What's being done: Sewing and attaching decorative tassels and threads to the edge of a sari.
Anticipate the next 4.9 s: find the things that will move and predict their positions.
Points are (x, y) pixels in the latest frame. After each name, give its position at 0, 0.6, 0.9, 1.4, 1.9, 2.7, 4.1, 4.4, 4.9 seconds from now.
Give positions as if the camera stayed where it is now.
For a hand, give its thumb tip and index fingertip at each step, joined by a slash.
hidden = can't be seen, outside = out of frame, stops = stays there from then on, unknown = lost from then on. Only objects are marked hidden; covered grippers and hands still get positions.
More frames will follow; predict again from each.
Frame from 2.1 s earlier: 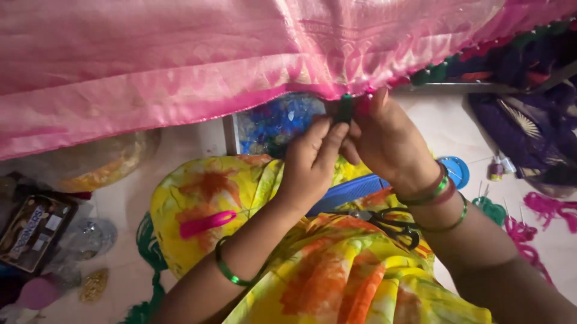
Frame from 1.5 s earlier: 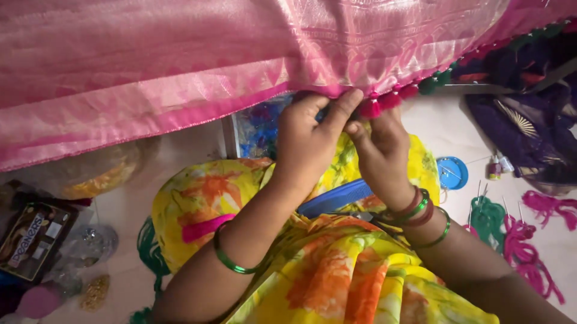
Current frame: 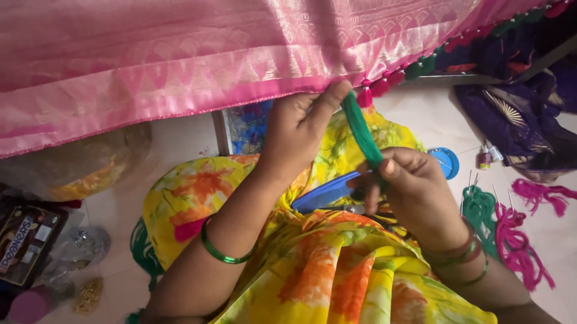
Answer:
blue plastic comb: (330, 191) (330, 191) (330, 191) (330, 191) (330, 191) (330, 191) (414, 107) (415, 100) (365, 188)
green silk thread bundle: (362, 133) (345, 119) (333, 99) hidden hidden (326, 110) (316, 116) (310, 144) (320, 121)
pink silk sari: (270, 49) (269, 45) (258, 45) (256, 46) (257, 43) (250, 45) (261, 38) (259, 44) (260, 51)
left hand: (342, 90)/(349, 101) (348, 97)/(362, 93) (330, 98)/(346, 99) (347, 86)/(352, 95) (335, 103)/(328, 96) (326, 84)/(317, 80) (336, 74)/(343, 84) (339, 81)/(344, 90) (329, 91)/(340, 110)
right hand: (386, 163)/(365, 170) (328, 166)/(322, 184) (340, 104)/(327, 108) (353, 96)/(348, 99) (345, 82)/(338, 79) (343, 86)/(334, 83) (396, 120)/(376, 111) (405, 110)/(383, 104) (369, 200)/(348, 193)

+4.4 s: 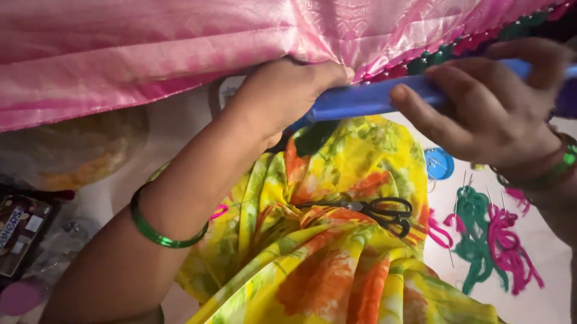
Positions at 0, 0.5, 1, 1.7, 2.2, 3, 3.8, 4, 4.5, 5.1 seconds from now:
blue plastic comb: (424, 93) (367, 184) (315, 182) stops
green silk thread bundle: (314, 137) (324, 114) (336, 100) (342, 139) (340, 129) (337, 111) hidden hidden hidden hidden
pink silk sari: (266, 32) (266, 41) (260, 46) (264, 17) (256, 19) (252, 30) (248, 41) stops
thin silver thread: hidden hidden hidden hidden hidden (279, 116) (329, 125) (332, 124) (330, 130) (340, 99)
left hand: (346, 73)/(349, 83) (334, 83)/(344, 103) (333, 109)/(340, 109) (342, 104)/(347, 107) (338, 102)/(340, 106) (328, 93)/(338, 96) (331, 105)/(345, 102) (332, 99)/(346, 103) (337, 96)/(351, 102) (336, 95)/(329, 113)
right hand: (410, 105)/(390, 97) (369, 196)/(349, 188) (353, 71)/(340, 84) (358, 128)/(357, 129) (511, 35)/(520, 24) (399, 183)/(401, 186) (340, 149)/(327, 108) (349, 153)/(340, 114) (382, 161)/(378, 120) (400, 143)/(394, 116)

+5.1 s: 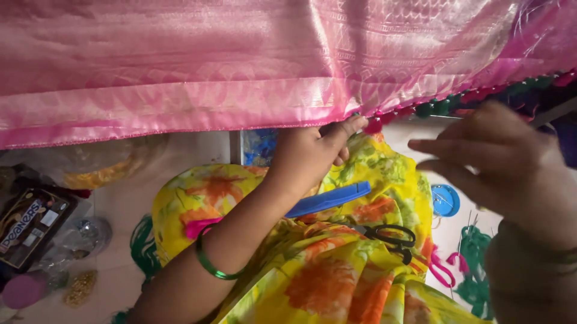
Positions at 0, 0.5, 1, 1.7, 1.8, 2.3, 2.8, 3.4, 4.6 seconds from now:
green silk thread bundle: hidden hidden (336, 107) (353, 124) (352, 121) hidden hidden (355, 119) (351, 117)
pink silk sari: (284, 65) (274, 56) (270, 44) (282, 51) (282, 49) (275, 45) (289, 53) stops
thin silver thread: (365, 124) hidden hidden (359, 133) (358, 135) (359, 131) (360, 128) (359, 126) hidden
left hand: (361, 120)/(352, 136) (364, 133)/(365, 128) (341, 120)/(340, 113) (348, 130)/(347, 125) (349, 127)/(347, 122) (339, 118)/(339, 108) (354, 125)/(353, 121) (349, 125)/(340, 123) (356, 131)/(357, 123)
right hand: (419, 170)/(416, 145) (378, 111)/(353, 105) (349, 101)/(342, 95) (376, 139)/(374, 125) (380, 153)/(366, 139) (350, 96)/(343, 85) (368, 110)/(371, 107) (364, 118)/(365, 122) (380, 135)/(372, 124)

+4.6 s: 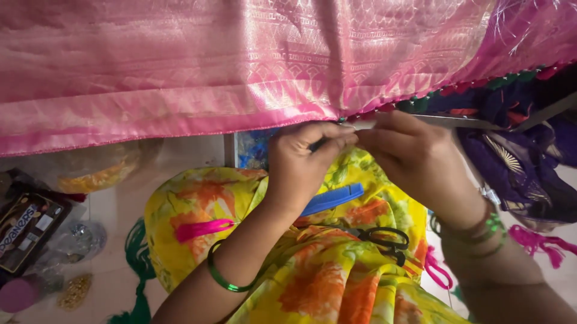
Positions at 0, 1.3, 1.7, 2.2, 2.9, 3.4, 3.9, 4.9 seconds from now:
green silk thread bundle: (341, 122) (350, 127) (357, 133) (351, 131) (346, 144) stops
thin silver thread: hidden hidden (370, 123) (360, 130) (358, 132) (353, 129) (368, 138) (369, 128)
left hand: (346, 136)/(347, 128) (353, 144)/(353, 139) (348, 146)/(350, 147) (361, 156)/(357, 144) (344, 142)/(348, 129) (337, 120)/(329, 123) (360, 134)/(362, 124) (350, 130)/(348, 120)
right hand: (370, 140)/(362, 129) (370, 129)/(371, 123) (399, 86)/(397, 86) (366, 141)/(367, 135) (373, 133)/(377, 125) (387, 133)/(365, 126) (380, 136)/(381, 133) (366, 121)/(361, 113)

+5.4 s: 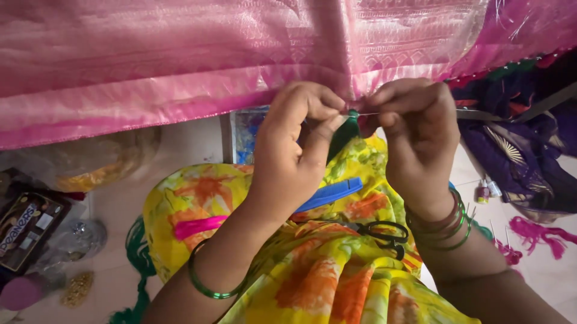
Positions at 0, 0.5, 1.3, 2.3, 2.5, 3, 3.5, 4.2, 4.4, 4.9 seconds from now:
black-handled scissors: (362, 229) (362, 229) (347, 229) (413, 169) (410, 165) (450, 149) (446, 122) (411, 115) (408, 115) (412, 135)
green silk thread bundle: (343, 137) (343, 137) (343, 137) (330, 123) (326, 124) (325, 132) (329, 126) (335, 133) (335, 133) (329, 143)
pink silk sari: (275, 52) (275, 52) (275, 52) (275, 52) (275, 52) (281, 40) (274, 50) stops
thin silver thread: (363, 114) (336, 112) (317, 101) (325, 116) (324, 118) hidden hidden hidden hidden hidden
left hand: (341, 120)/(331, 120) (315, 116)/(309, 119) (319, 126)/(315, 126) (314, 134)/(309, 134) (314, 135)/(308, 136) (338, 91)/(346, 88) (325, 110)/(333, 111) (328, 117)/(336, 115) (329, 117)/(336, 117) (323, 129)/(322, 128)
right hand: (378, 113)/(387, 113) (368, 128)/(372, 123) (379, 253)/(364, 233) (448, 219)/(437, 203) (443, 214)/(444, 203) (466, 206)/(469, 177) (461, 179)/(469, 144) (441, 166)/(454, 131) (442, 167)/(449, 132) (438, 179)/(447, 155)

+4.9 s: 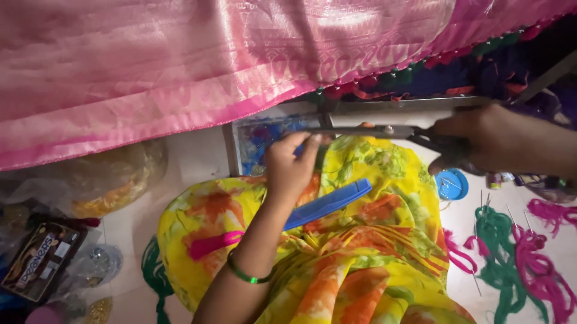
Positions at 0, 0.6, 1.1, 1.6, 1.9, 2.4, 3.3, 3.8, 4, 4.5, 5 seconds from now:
black-handled scissors: (401, 132) (364, 223) stops
green silk thread bundle: (320, 146) (367, 167) (336, 183) (337, 138) (265, 169) (339, 157) (338, 163) (327, 170) (332, 172) (330, 159) (327, 143)
pink silk sari: (270, 52) (270, 52) (270, 52) (270, 52) (270, 52) (270, 52) (292, 57) (286, 73) (284, 75) (266, 74) (250, 75)
left hand: (317, 135)/(316, 133) (360, 167)/(369, 167) (298, 149)/(313, 149) (285, 145)/(282, 138) (332, 174)/(326, 147) (311, 173)/(314, 165) (314, 103)/(337, 109) (333, 142)/(335, 137) (335, 143)/(340, 139) (335, 133)/(338, 125) (328, 110)/(341, 101)
right hand: (434, 173)/(441, 149) (376, 214)/(362, 194) (376, 218)/(364, 213) (366, 133)/(364, 131) (335, 167)/(324, 159) (407, 127)/(407, 127) (353, 136)/(351, 136) (354, 144)/(354, 132) (353, 147)/(354, 136) (353, 150)/(366, 141) (342, 120)/(356, 117)

